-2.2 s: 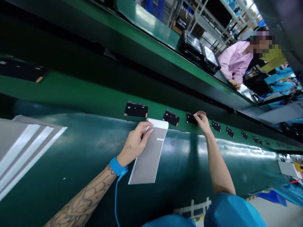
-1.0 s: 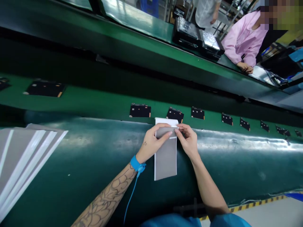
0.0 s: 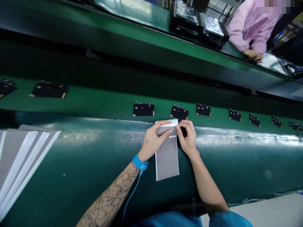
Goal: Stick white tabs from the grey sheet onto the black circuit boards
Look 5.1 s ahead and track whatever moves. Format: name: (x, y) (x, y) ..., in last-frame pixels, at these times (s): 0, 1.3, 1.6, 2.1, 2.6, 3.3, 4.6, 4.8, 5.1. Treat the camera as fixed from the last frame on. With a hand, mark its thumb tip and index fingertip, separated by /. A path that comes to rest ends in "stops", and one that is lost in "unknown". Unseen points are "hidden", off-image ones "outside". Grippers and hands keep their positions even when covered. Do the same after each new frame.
grey sheet of adhesive tabs: (167, 151) (167, 149) (166, 150) (166, 148) (166, 149) (155, 152) (157, 149) stops
left hand: (171, 130)/(170, 123) (169, 128)/(169, 122) (170, 129)/(169, 122) (167, 127)/(167, 121) (168, 128)/(167, 122) (156, 130)/(156, 124) (155, 128)/(153, 122) stops
right hand: (178, 128)/(177, 128) (192, 116)/(192, 114) (175, 127)/(173, 126) (191, 117)/(190, 118) (197, 112)/(197, 113) (161, 128)/(158, 126) (186, 105)/(189, 104) (184, 109)/(184, 107) (163, 127)/(160, 124)

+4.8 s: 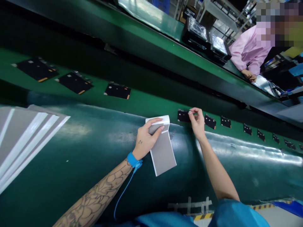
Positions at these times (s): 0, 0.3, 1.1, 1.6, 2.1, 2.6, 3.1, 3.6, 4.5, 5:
grey sheet of adhesive tabs: (161, 146) (161, 146) (160, 148) (161, 147) (161, 147) (157, 147) (140, 140) (135, 139) (137, 138) (138, 139)
left hand: (162, 126)/(161, 121) (162, 126)/(161, 120) (162, 128)/(164, 121) (162, 127)/(161, 121) (162, 127)/(160, 121) (155, 128)/(154, 120) (135, 121)/(136, 116) (133, 120)/(136, 115) stops
right hand: (189, 112)/(188, 111) (169, 126)/(167, 123) (164, 127)/(164, 126) (195, 114)/(195, 115) (196, 116)/(196, 117) (195, 114)/(196, 112) (141, 120)/(138, 117) (137, 118)/(137, 118) (164, 97)/(167, 99) (172, 96)/(175, 97)

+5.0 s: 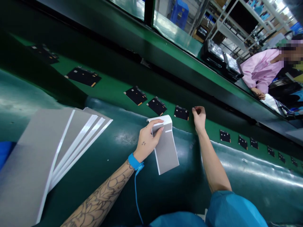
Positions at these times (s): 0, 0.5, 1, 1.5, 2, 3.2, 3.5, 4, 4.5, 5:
right hand: (192, 109)/(194, 110) (167, 127)/(165, 125) (184, 117)/(183, 118) (190, 115)/(190, 116) (191, 117)/(190, 115) (185, 113)/(185, 115) (187, 115)/(187, 116) (178, 125)/(178, 121) (164, 129)/(163, 128) (194, 116)/(193, 117)

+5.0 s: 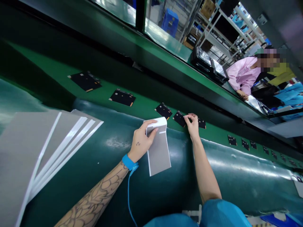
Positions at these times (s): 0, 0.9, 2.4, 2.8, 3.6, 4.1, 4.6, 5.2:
grey sheet of adhesive tabs: (158, 147) (158, 147) (158, 147) (158, 147) (157, 147) (177, 159) (190, 156) (192, 158)
black circuit board: (180, 119) (187, 120) (194, 124) (194, 124) (194, 124) (194, 124) (198, 126) (202, 128)
left hand: (156, 128)/(156, 122) (155, 128)/(155, 122) (156, 129)/(154, 124) (156, 130)/(154, 124) (155, 130)/(153, 123) (191, 142)/(191, 137) (201, 137)/(198, 129) (204, 138)/(201, 129)
right hand: (186, 115)/(185, 117) (186, 125)/(189, 116) (194, 120)/(194, 122) (197, 121)/(196, 123) (206, 122)/(207, 123) (204, 126)/(202, 126) (205, 125)/(203, 127) (208, 125)/(206, 128)

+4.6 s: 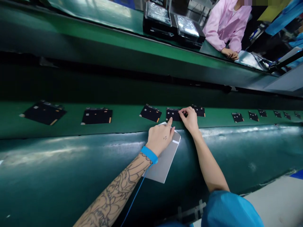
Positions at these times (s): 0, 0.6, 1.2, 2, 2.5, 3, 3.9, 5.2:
grey sheet of adhesive tabs: (163, 156) (168, 156) (170, 154) (163, 146) (157, 147) (158, 143) (157, 144) (156, 145)
black circuit board: (173, 115) (178, 115) (182, 115) (204, 121) stops
left hand: (173, 128)/(171, 119) (180, 128)/(176, 118) (182, 128)/(181, 120) (157, 127)/(157, 121) (154, 128)/(156, 123) (151, 125)/(149, 120) stops
right hand: (180, 111)/(180, 114) (185, 110)/(185, 113) (189, 110)/(192, 110) (161, 125)/(158, 122) (158, 126)/(158, 126) unknown

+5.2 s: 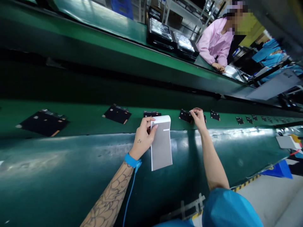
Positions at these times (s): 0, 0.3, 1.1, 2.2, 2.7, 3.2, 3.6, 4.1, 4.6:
grey sheet of adhesive tabs: (161, 144) (161, 143) (153, 154) (151, 155) (150, 156) (149, 157) (158, 154) (166, 154) (164, 154)
left hand: (157, 125)/(155, 122) (157, 126)/(154, 122) (146, 136)/(144, 130) (143, 136)/(145, 130) (146, 137)/(148, 134) (148, 139)/(148, 135) (166, 138)/(167, 132) stops
right hand: (191, 110)/(190, 112) (189, 114)/(188, 115) (148, 135)/(147, 131) (143, 135)/(144, 135) (177, 113)/(178, 114) (183, 110)/(185, 110) (173, 139)/(174, 134) (176, 137)/(173, 135) (175, 136)/(172, 134)

